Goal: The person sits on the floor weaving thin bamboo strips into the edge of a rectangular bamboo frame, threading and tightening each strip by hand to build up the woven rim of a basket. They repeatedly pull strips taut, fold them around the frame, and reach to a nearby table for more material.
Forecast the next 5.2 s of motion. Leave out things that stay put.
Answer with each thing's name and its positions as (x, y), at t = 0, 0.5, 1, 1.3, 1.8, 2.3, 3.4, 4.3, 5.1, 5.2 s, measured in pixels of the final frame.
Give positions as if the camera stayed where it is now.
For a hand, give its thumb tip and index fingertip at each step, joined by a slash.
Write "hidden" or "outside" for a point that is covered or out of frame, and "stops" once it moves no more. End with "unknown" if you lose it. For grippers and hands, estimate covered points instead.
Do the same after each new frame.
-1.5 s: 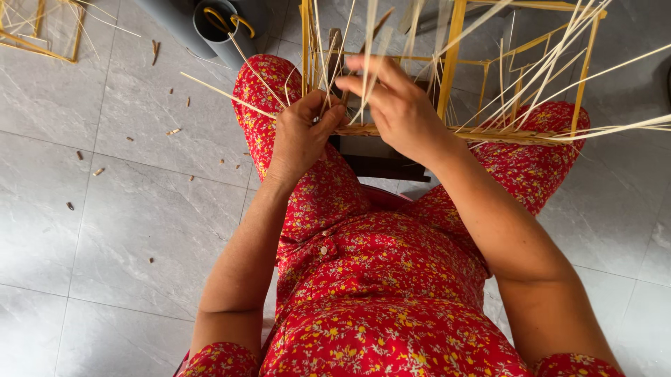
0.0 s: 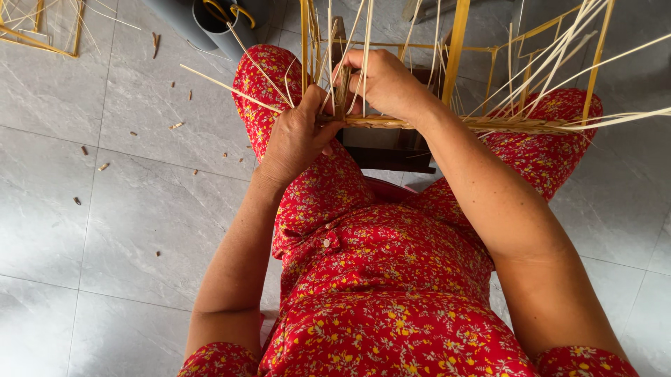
flat tan weaving strip: (343, 86) (342, 95) (347, 99) (345, 134) (357, 159) (359, 158) (357, 74) (352, 78) (348, 98) (348, 98)
left hand: (342, 123)/(326, 111) (340, 124)/(324, 109) (335, 117)/(333, 116) (333, 113)/(328, 116) (337, 112)/(330, 114) (345, 133)/(349, 115) (351, 123)/(346, 112) (340, 105)/(343, 111) (355, 123)/(340, 114) (355, 123)/(341, 113)
right hand: (341, 81)/(335, 81) (348, 92)/(336, 90) (349, 138)/(344, 141) (352, 147)/(347, 167) (352, 144)/(348, 160) (366, 160)/(359, 176) (359, 56)/(350, 47) (357, 51)/(346, 45) (352, 81)/(343, 80) (351, 80)/(345, 78)

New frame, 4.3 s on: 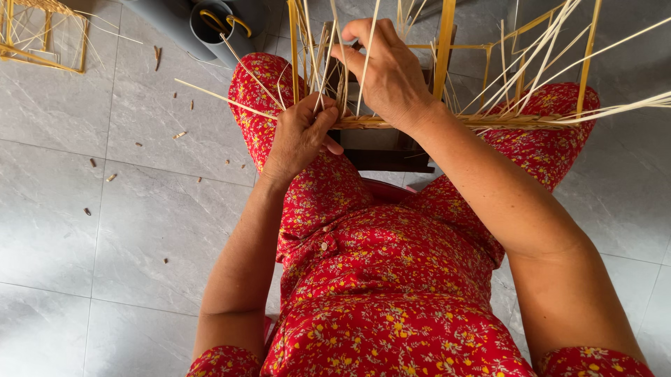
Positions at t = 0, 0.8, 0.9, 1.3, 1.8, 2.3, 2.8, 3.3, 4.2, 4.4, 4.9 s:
flat tan weaving strip: (345, 82) (342, 101) (343, 101) (343, 104) (345, 124) (387, 145) (356, 144) (363, 81) (355, 91) (347, 92) (349, 100)
left hand: (334, 108)/(337, 114) (349, 125)/(335, 118) (349, 125)/(336, 116) (347, 125)/(332, 115) (334, 111)/(331, 113) (342, 114)/(338, 111) (336, 114)/(346, 109) (348, 111)/(343, 111) (350, 121)/(344, 116) (347, 116)/(341, 113) (349, 129)/(342, 113)
right hand: (348, 55)/(337, 49) (345, 85)/(337, 84) (345, 84)/(338, 82) (349, 97)/(341, 90) (355, 128)/(348, 136) (411, 160)/(411, 176) (363, 161)/(365, 181) (392, 86)/(376, 78) (369, 79)/(365, 63) (362, 93)/(355, 69) (358, 84)/(349, 77)

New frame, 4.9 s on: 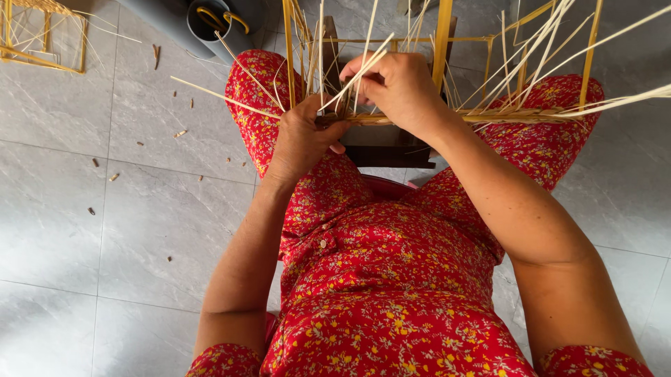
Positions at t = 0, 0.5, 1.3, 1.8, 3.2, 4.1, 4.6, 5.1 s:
flat tan weaving strip: (347, 96) (348, 96) (349, 109) (347, 123) (357, 113) (364, 85) (356, 99) (353, 98)
left hand: (348, 125)/(341, 110) (351, 123)/(340, 110) (347, 126)/(338, 105) (343, 111)/(341, 108) (349, 122)/(351, 110) (349, 110)/(349, 112) (350, 145)/(348, 129) (357, 123)/(346, 110)
right hand: (357, 80)/(347, 73) (356, 81)/(354, 77) (354, 105)/(351, 96) (359, 133)/(346, 131) (376, 127)/(367, 124) (367, 109)/(361, 99) (363, 89)/(360, 85) (360, 89)/(354, 80)

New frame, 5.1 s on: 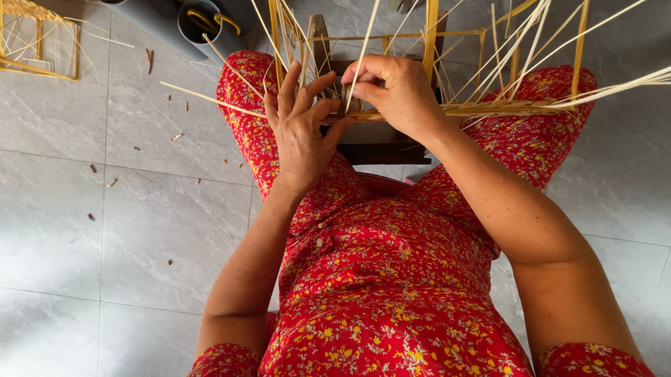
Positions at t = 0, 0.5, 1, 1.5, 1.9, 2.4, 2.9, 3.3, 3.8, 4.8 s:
flat tan weaving strip: (345, 96) (345, 96) (350, 107) (353, 119) (368, 131) (360, 100) (359, 80) (358, 82) (353, 88) (353, 103)
left hand: (350, 122)/(339, 108) (347, 121)/(339, 111) (340, 118)/(339, 105) (340, 108)/(339, 105) (347, 108)/(349, 105) (354, 113)/(346, 105) (350, 99)/(343, 99) (347, 88)/(345, 95) (349, 87)/(344, 97) (354, 120)/(341, 99)
right hand: (351, 87)/(345, 79) (353, 88)/(350, 78) (357, 103)/(359, 94) (364, 123)/(357, 134) (382, 148)/(383, 157) (402, 102)/(409, 74) (374, 116)/(366, 103) (413, 73)/(393, 65) (362, 89)/(354, 79) (357, 105)/(356, 100)

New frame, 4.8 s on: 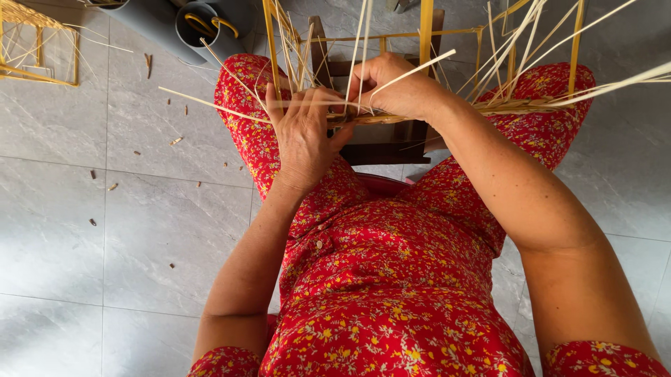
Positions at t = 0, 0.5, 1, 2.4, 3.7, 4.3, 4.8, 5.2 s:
flat tan weaving strip: (351, 105) (350, 108) (354, 120) (357, 115) (356, 106) stops
left hand: (351, 122)/(338, 101) (346, 119)/(340, 102) (349, 108)/(342, 105) (353, 110)/(349, 107) (350, 106)/(342, 106) (357, 102)/(347, 103) (366, 123)/(351, 105) (367, 117)/(344, 104)
right hand: (355, 106)/(354, 101) (358, 111)/(355, 108) (381, 133)/(375, 139) (370, 112)/(375, 104) (375, 100)/(363, 92) (366, 106)/(357, 95) (365, 105)/(366, 97) (366, 111)/(367, 105)

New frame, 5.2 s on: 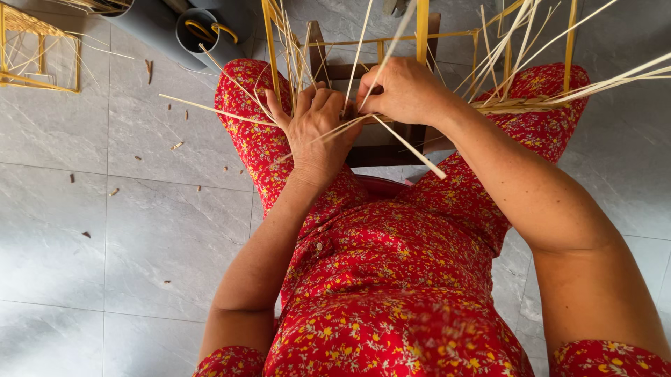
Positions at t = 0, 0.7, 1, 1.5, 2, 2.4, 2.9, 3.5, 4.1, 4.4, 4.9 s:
yellow rectangular basket frame with woven side and spokes: (421, 61) (420, 59) (420, 59) (420, 58) (420, 56) (420, 57) (420, 57) (416, 62) (408, 79) (408, 92) (410, 94)
flat tan weaving strip: (352, 109) (352, 117) (364, 119) (365, 124) (367, 118) (365, 121) (362, 121) (371, 125) hidden hidden hidden
left hand: (366, 119)/(343, 106) (354, 124)/(351, 108) (355, 119)/(353, 108) (361, 108)/(359, 102) (355, 97)/(351, 97) (355, 99)/(352, 101) (355, 99)/(350, 104) (360, 123)/(352, 124) (358, 138)/(356, 127) (364, 152)/(356, 147) (362, 161)/(359, 149)
right hand: (364, 113)/(366, 107) (400, 88)/(398, 84) (383, 133)/(374, 128) (374, 132)/(372, 139) (372, 127)/(376, 121) (367, 127)/(369, 128) (371, 128)/(370, 129) (398, 121)/(389, 125) outside outside outside

